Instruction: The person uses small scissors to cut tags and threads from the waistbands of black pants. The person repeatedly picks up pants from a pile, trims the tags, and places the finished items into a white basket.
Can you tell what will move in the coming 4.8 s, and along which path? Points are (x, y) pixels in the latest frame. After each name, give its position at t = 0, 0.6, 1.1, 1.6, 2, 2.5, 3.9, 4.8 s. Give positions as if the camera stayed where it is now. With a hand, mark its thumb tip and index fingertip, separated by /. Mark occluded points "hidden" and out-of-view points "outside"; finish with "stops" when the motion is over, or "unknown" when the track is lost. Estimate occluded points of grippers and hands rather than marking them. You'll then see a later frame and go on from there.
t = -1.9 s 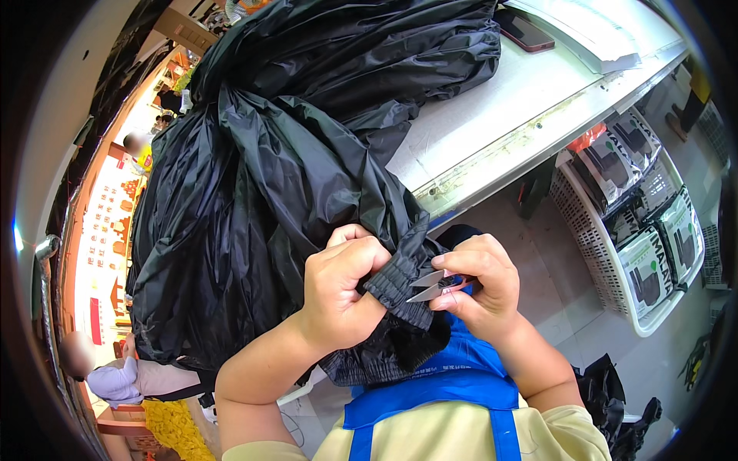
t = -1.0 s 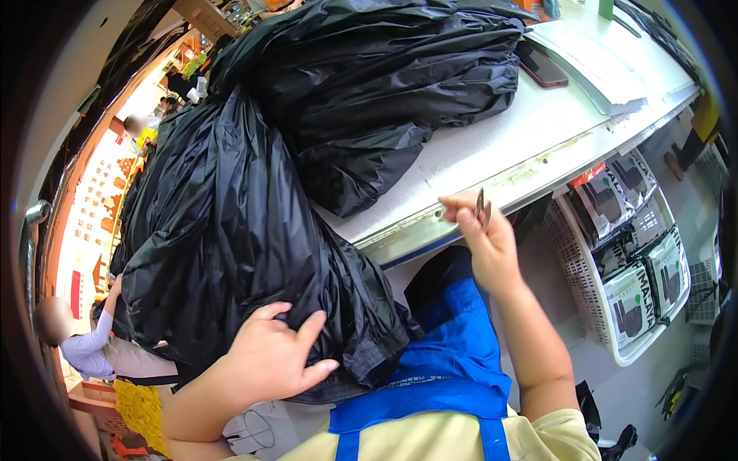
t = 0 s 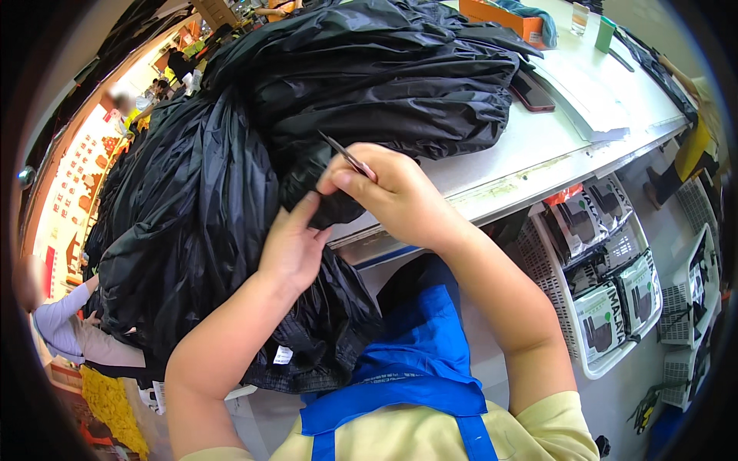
small metal thread snips: (351, 159) (536, 286) (552, 288) (510, 207) (485, 235) (461, 295) (459, 291) (389, 376)
black elastic-waist pants: (323, 184) (409, 267) (401, 312) (399, 264) (381, 254) (373, 245) (368, 246) (351, 232)
left hand: (310, 192)/(317, 185) (382, 301)/(336, 209) (412, 334)/(415, 289) (371, 292)/(387, 246) (385, 311)/(387, 303) (373, 312)/(390, 285) (389, 314)/(408, 293) (423, 317)/(448, 294)
right hand: (339, 179)/(331, 183) (541, 281)/(513, 249) (551, 286)/(482, 226) (483, 222)/(471, 234) (471, 235)/(467, 230) (449, 315)/(466, 281) (444, 309)/(467, 276) (380, 385)/(367, 393)

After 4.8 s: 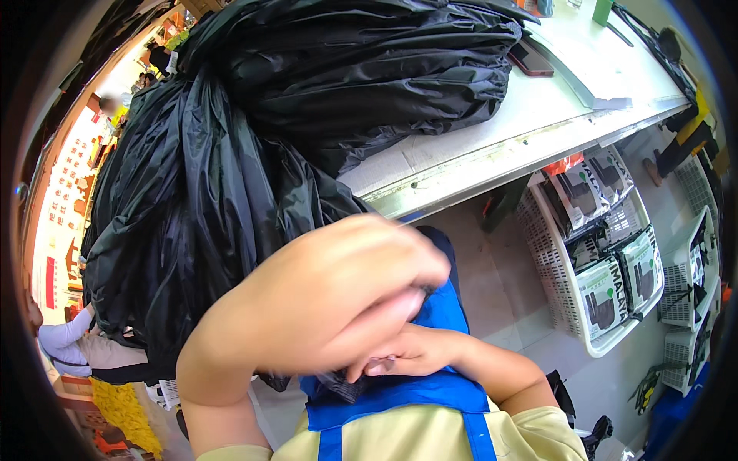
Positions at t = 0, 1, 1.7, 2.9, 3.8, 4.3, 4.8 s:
small metal thread snips: (381, 364) hidden (478, 278) (443, 263) (412, 263) (431, 270) (460, 237)
black elastic-waist pants: hidden (399, 197) (405, 202) (371, 209) (368, 211) (373, 212) (362, 214)
left hand: (410, 301)/(437, 273) (413, 319)/(442, 259) (441, 286)/(427, 228) (374, 267)/(366, 267) (382, 271)/(353, 272) (379, 267)/(372, 244) (359, 252)/(378, 245)
right hand: (371, 375)/(359, 384) (467, 326)/(448, 324) (434, 291)/(436, 269) (403, 272)/(394, 249) (403, 280)/(418, 251) (431, 251)/(429, 229) (445, 272)/(465, 220)

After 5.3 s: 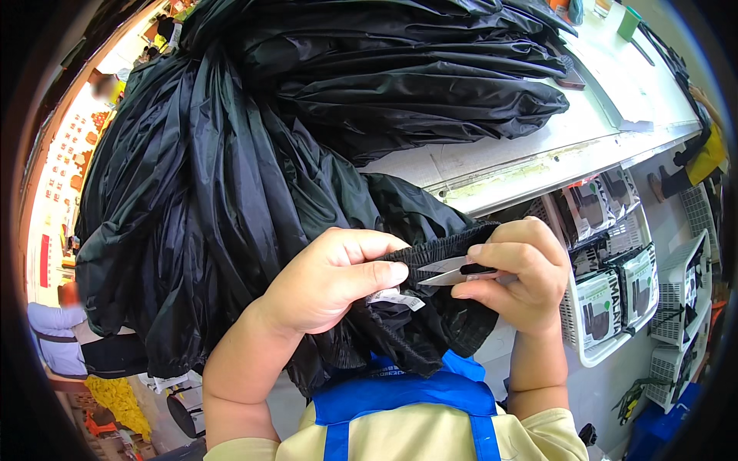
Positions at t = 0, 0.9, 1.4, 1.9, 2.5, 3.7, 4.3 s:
small metal thread snips: (461, 270) (480, 255) (547, 213) (478, 230) (470, 305) (458, 249) (459, 264)
left hand: (403, 270)/(419, 271) (408, 281)/(423, 275) (404, 274)/(420, 265) (407, 265)/(415, 266) (420, 262)/(425, 270) (378, 236)/(406, 239) (382, 235)/(412, 235)
right hand: (453, 292)/(477, 255) (463, 275)/(494, 237) (528, 232)/(544, 187) (467, 232)/(466, 221) (455, 278)/(465, 276) (454, 275)/(461, 223) (464, 281)/(476, 229)

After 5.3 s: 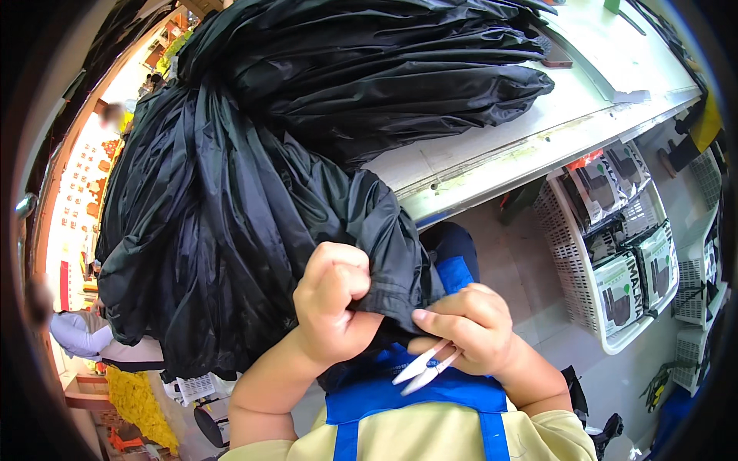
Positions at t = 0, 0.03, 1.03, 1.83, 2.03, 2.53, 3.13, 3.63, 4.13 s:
small metal thread snips: (429, 364) (431, 368) (391, 295) (439, 268) (410, 284) (373, 296) (391, 332) (581, 86) (447, 389)
black elastic-waist pants: (381, 236) (380, 237) (363, 230) (355, 247) (350, 247) (356, 242) (348, 321) (370, 345) (370, 345)
black elastic-waist pants: hidden hidden hidden hidden hidden hidden (420, 112) (428, 122) (424, 190)
left hand: (383, 289)/(366, 288) (382, 290)/(360, 288) (350, 280)/(333, 261) (310, 272)/(298, 253) (315, 275)/(302, 260) (327, 285)/(313, 264) (383, 255)/(382, 234) (411, 275)/(425, 251) (455, 297)/(456, 228)
right hand: (420, 347)/(423, 313) (416, 353)/(417, 315) (385, 320)/(406, 285) (431, 290)/(436, 261) (402, 308)/(409, 273) (375, 318)/(382, 280) (393, 338)/(391, 318) (555, 99)/(556, 103) (423, 377)/(429, 367)

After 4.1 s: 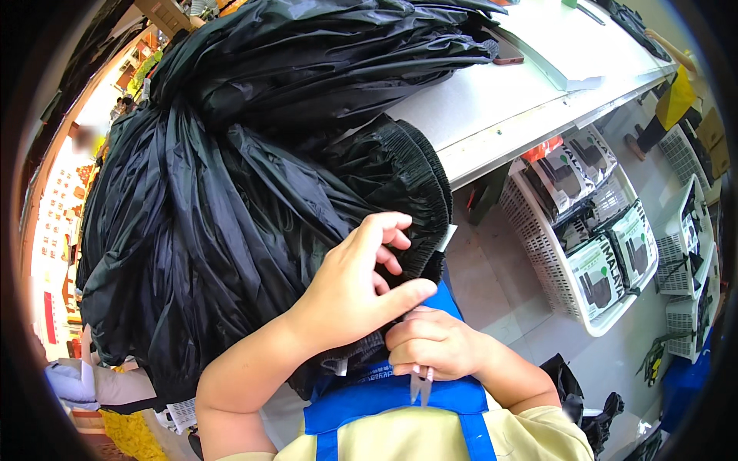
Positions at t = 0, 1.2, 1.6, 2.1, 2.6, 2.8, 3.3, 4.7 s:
small metal thread snips: (421, 380) (496, 228) (500, 263) (490, 234) (446, 254) (443, 254) (461, 260) (438, 250)
black elastic-waist pants: (375, 190) (373, 214) (372, 203) (369, 203) (370, 201) (372, 201) (373, 199) (375, 196)
left hand: (416, 289)/(410, 224) (410, 296)/(413, 260) (405, 280)/(419, 252) (398, 274)/(415, 236) (396, 280)/(414, 248) (399, 283)/(416, 251) (401, 284)/(411, 251) (398, 288)/(404, 258)
right hand: (396, 371)/(400, 361) (453, 257)/(466, 221) (445, 261)/(449, 238) (475, 251)/(470, 214) (443, 274)/(451, 232) (438, 276)/(449, 237) (446, 279)/(467, 248) (430, 269)/(450, 240)

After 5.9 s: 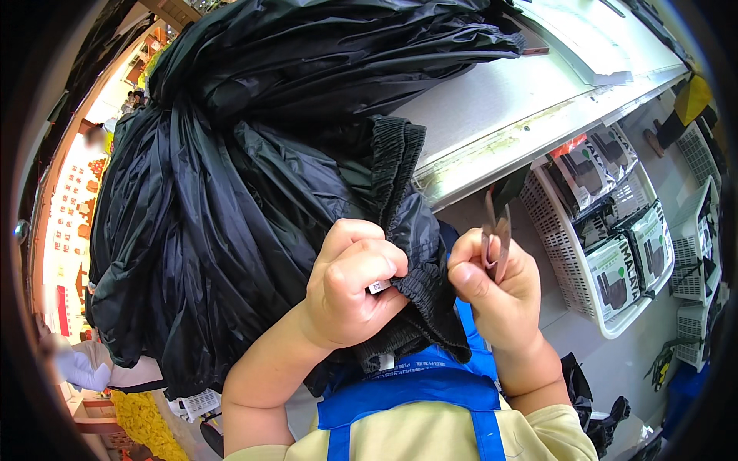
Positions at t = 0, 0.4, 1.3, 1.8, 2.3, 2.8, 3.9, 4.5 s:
small metal thread snips: (496, 236) (455, 294) (466, 295) (467, 292) (470, 302) (515, 178) (547, 270) (475, 274)
black elastic-waist pants: (386, 207) (390, 210) (394, 211) (394, 209) (392, 210) (336, 253) (367, 358) (367, 358)
left hand: (398, 276)/(395, 275) (404, 280)/(399, 279) (412, 278)/(412, 266) (406, 286)/(405, 281) (407, 285)/(410, 275) (330, 395)/(329, 376) (372, 230)/(387, 204) (383, 241)/(383, 199)
right hand: (449, 275)/(449, 271) (447, 316)/(460, 277) (461, 314)/(472, 286) (466, 312)/(471, 286) (466, 321)/(467, 294) (485, 186)/(467, 190) (535, 283)/(525, 246) (463, 293)/(484, 253)

